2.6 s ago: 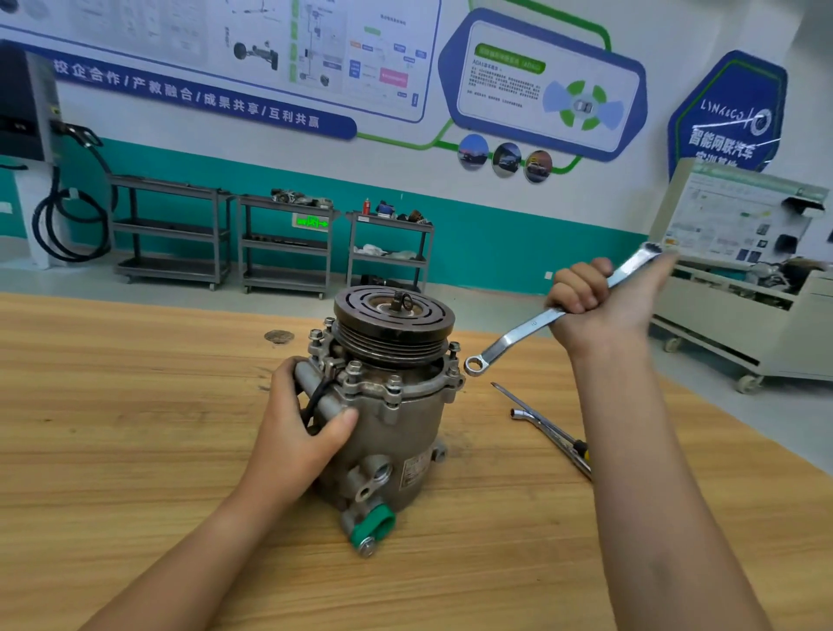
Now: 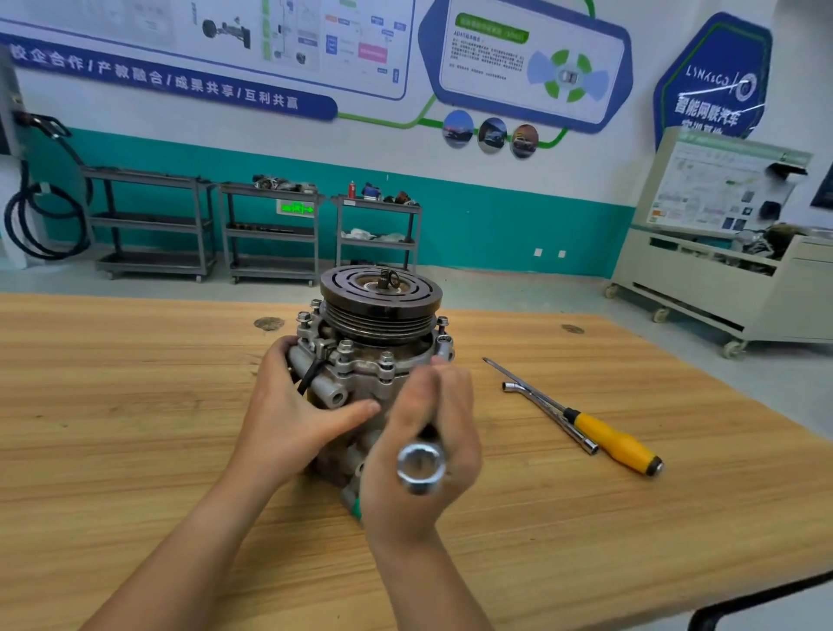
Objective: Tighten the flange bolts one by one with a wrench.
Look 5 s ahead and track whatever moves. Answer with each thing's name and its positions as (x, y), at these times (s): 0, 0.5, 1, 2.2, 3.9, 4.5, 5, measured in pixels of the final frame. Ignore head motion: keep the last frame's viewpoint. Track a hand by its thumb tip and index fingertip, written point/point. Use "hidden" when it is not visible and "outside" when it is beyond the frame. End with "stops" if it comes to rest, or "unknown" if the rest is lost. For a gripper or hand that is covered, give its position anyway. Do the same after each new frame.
silver offset ring wrench: hidden hidden (546, 266) (495, 319) (542, 308) (501, 288) (481, 304)

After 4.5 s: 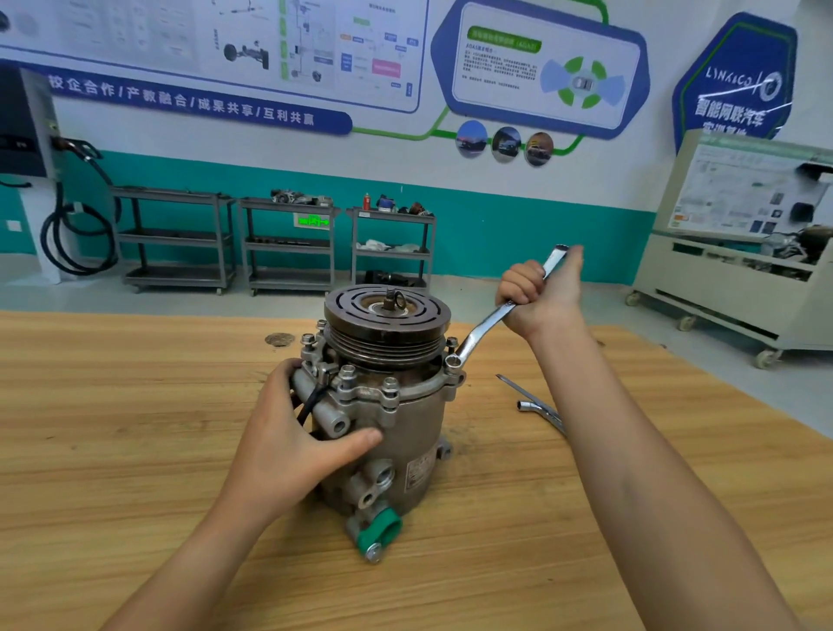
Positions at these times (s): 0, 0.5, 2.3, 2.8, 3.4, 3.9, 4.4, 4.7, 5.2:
silver offset ring wrench: (512, 304) (491, 322) (540, 345) (562, 348) (594, 353) (598, 310) (533, 336) (534, 324) (500, 316)
metal AC compressor with pulley: (381, 414) (381, 410) (385, 413) (396, 415) (396, 414) (398, 408) stops
left hand: (383, 446)/(318, 353) (388, 456)/(324, 349) (396, 439)/(310, 331) (396, 439)/(332, 333) (413, 437)/(317, 330) (439, 427)/(318, 351) (388, 432)/(319, 338) (364, 451)/(331, 363) (348, 434)/(331, 375)
right hand: (580, 241)/(549, 283) (533, 268)/(515, 302) (632, 321)/(589, 347) unknown

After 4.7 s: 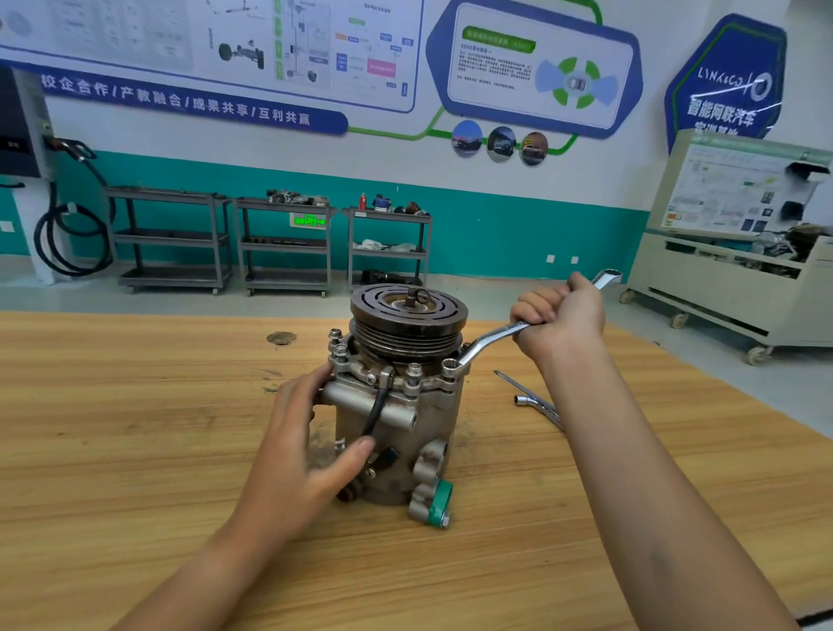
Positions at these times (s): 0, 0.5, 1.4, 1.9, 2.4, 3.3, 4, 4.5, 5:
silver offset ring wrench: (531, 321) (499, 314) (495, 325) (581, 446) (400, 451) (516, 307) (597, 429) (356, 383) (617, 268)
left hand: (371, 442)/(339, 359) (356, 427)/(339, 371) (354, 416)/(339, 374) (358, 407)/(339, 368) (378, 409)/(366, 391) (371, 430)/(344, 357) (369, 429)/(368, 393) (376, 437)/(341, 354) (374, 425)/(367, 396)
right hand: (566, 272)/(565, 297) (505, 265)/(522, 286) (500, 281)/(517, 300) (626, 393)/(594, 453) (383, 378)/(398, 441) (517, 266)/(536, 282) (604, 372)/(593, 434) (308, 357)/(331, 400) (661, 212)/(634, 251)

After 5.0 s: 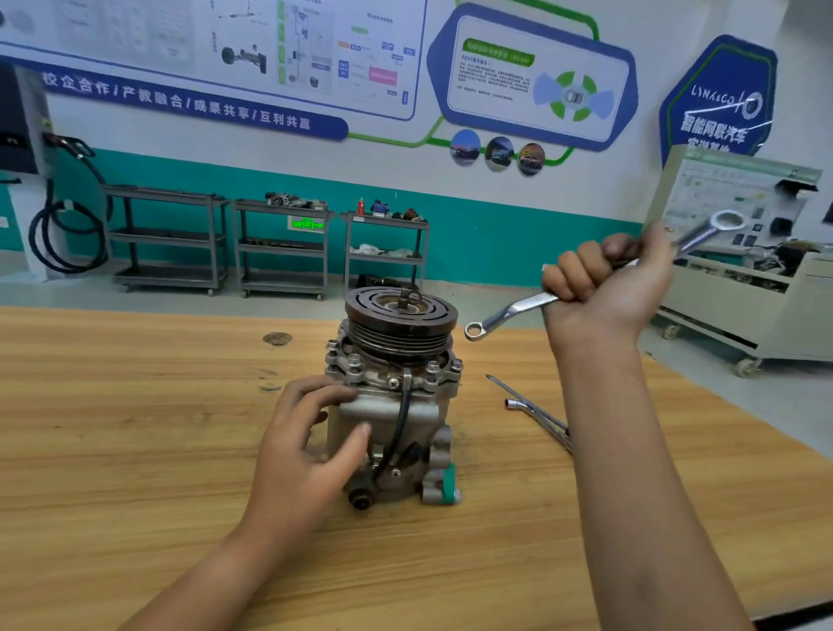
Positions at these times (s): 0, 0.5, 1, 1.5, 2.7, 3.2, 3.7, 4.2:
silver offset ring wrench: (601, 276) (530, 322) (496, 304) (480, 317) hidden (627, 263) (500, 311) (508, 339)
right hand: (643, 224)/(616, 260) (549, 277)/(552, 298) (491, 266)/(508, 275) (469, 279)/(487, 290) unknown

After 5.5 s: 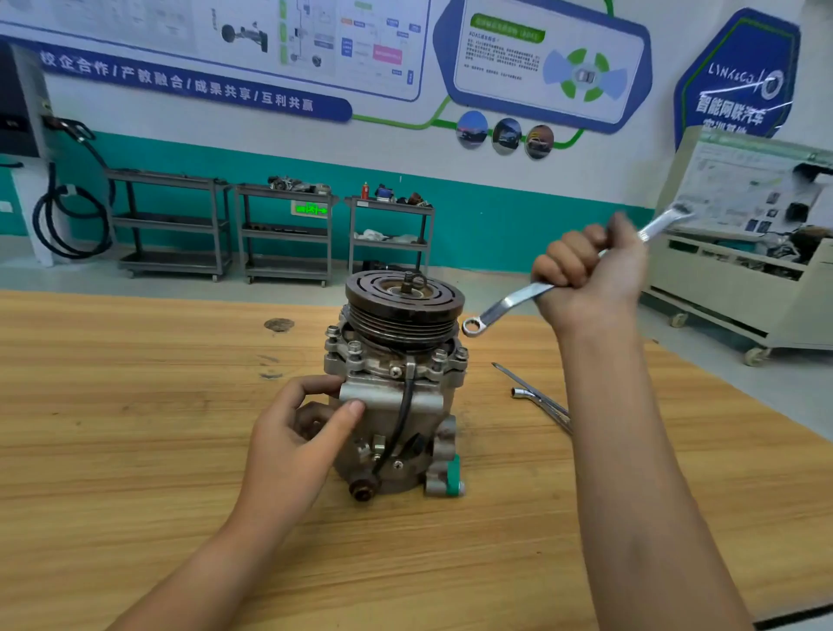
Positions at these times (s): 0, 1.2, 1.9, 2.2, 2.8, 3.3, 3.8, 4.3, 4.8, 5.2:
silver offset ring wrench: (577, 269) (501, 463) (659, 259) (547, 301) (541, 337) (417, 448) (614, 329) (530, 312) (506, 313) (485, 300)
right hand: (610, 213)/(606, 244) (452, 384)/(452, 445) (707, 183)/(664, 244) (575, 251)/(578, 280) (563, 305)/(572, 331) (392, 371)/(399, 438) (587, 235)/(526, 341) (543, 270)/(556, 293) (504, 275)/(527, 291) (473, 261)/(503, 279)

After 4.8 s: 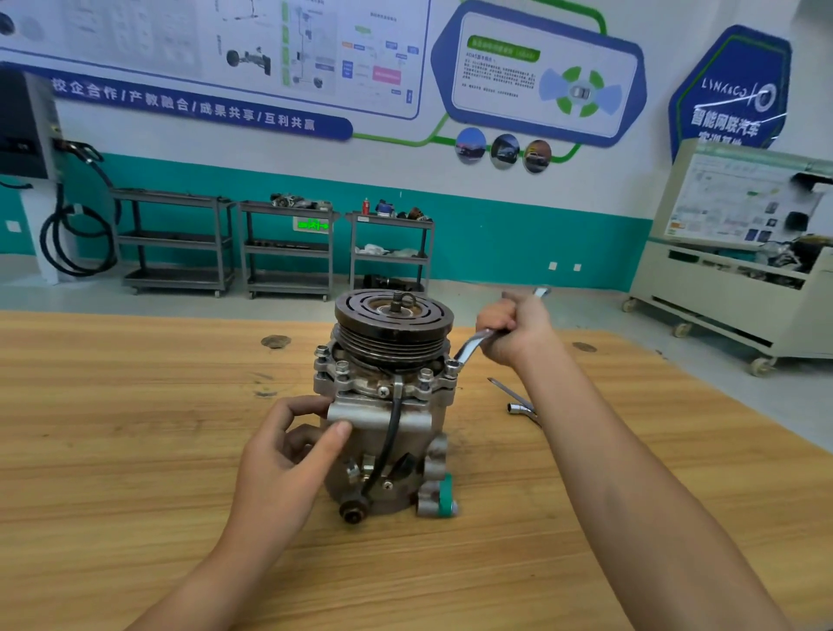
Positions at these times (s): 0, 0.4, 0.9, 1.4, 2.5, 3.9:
silver offset ring wrench: (497, 329) (476, 317) (579, 397) (367, 425) (526, 334) (593, 439)
right hand: (495, 291)/(517, 308) (464, 278)/(493, 296) (602, 344)/(594, 395) (346, 356)/(360, 423) (531, 287)/(554, 313) (676, 382)/(622, 443)

